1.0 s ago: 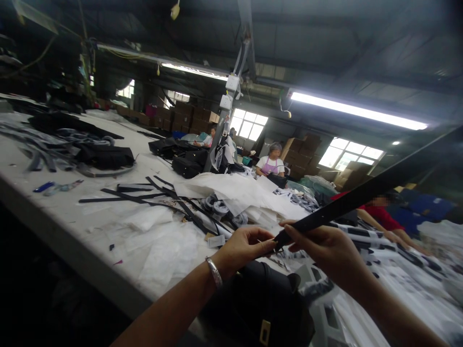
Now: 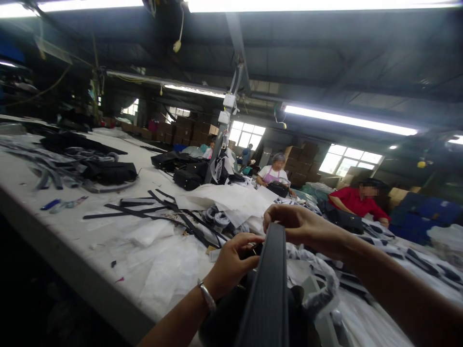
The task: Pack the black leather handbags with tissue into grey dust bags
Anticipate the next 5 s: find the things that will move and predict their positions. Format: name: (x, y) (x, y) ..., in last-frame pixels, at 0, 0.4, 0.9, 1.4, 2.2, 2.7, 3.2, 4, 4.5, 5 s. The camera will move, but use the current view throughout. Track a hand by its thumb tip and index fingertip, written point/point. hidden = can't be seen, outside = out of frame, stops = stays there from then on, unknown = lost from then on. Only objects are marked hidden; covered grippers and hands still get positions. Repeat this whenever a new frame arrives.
black leather handbag: (242, 316) (242, 316) (242, 316) (242, 316) (242, 316) (242, 316) (242, 316) (227, 288) (232, 293) (233, 300)
black leather strap: (271, 270) (294, 173) (280, 231) (281, 236) (260, 209) (219, 268) (227, 251) (224, 266) (228, 270) (229, 274)
plastic-wrapped handle with gold buckle: (323, 270) (318, 264) (310, 263) (309, 266) (261, 266) (308, 252) (316, 261) (316, 261) hidden hidden
left hand: (268, 260)/(266, 242) (267, 264)/(264, 242) (260, 254)/(252, 240) (262, 257)/(255, 243) (240, 240)/(234, 229) (216, 277)/(215, 274) (209, 253)/(210, 264) (229, 272)/(231, 261) (230, 277)/(231, 266) (230, 282)/(230, 271)
right hand: (269, 234)/(267, 228) (294, 184)/(272, 191) (293, 225)/(301, 235) (287, 227)/(299, 234) (263, 278)/(252, 251) (303, 244)/(294, 244) (321, 238)/(317, 223) (243, 271)/(234, 266) (236, 274)/(231, 262) (233, 277)/(231, 265)

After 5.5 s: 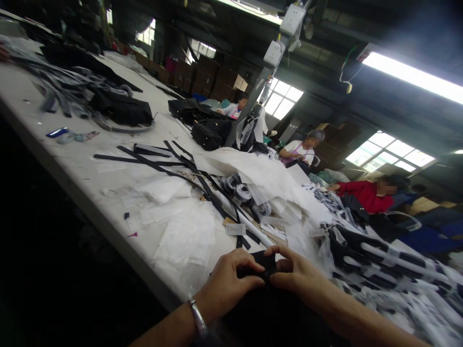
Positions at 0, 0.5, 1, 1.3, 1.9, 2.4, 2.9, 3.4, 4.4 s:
black leather handbag: (268, 314) (265, 313) (262, 311) (261, 313) outside stops
black leather strap: (263, 274) (264, 269) (265, 270) (265, 274) (311, 279) (362, 308) (338, 315) (321, 306) (323, 307)
plastic-wrapped handle with gold buckle: hidden hidden hidden hidden (344, 282) (366, 287) (358, 287) (362, 282) (390, 285)
left hand: (263, 284)/(264, 272) (263, 275)/(260, 267) (263, 279)/(260, 267) (265, 285)/(262, 273) (304, 274)/(310, 261) (411, 324)/(375, 327) outside/(405, 307) (392, 332)/(406, 313) (399, 335)/(373, 303)
right hand: (273, 280)/(266, 258) (267, 276)/(265, 259) (272, 281)/(265, 265) (272, 287)/(266, 270) (352, 292)/(331, 257) (412, 331)/(395, 294) (398, 326)/(389, 297) (432, 324)/(424, 316) outside/(399, 319)

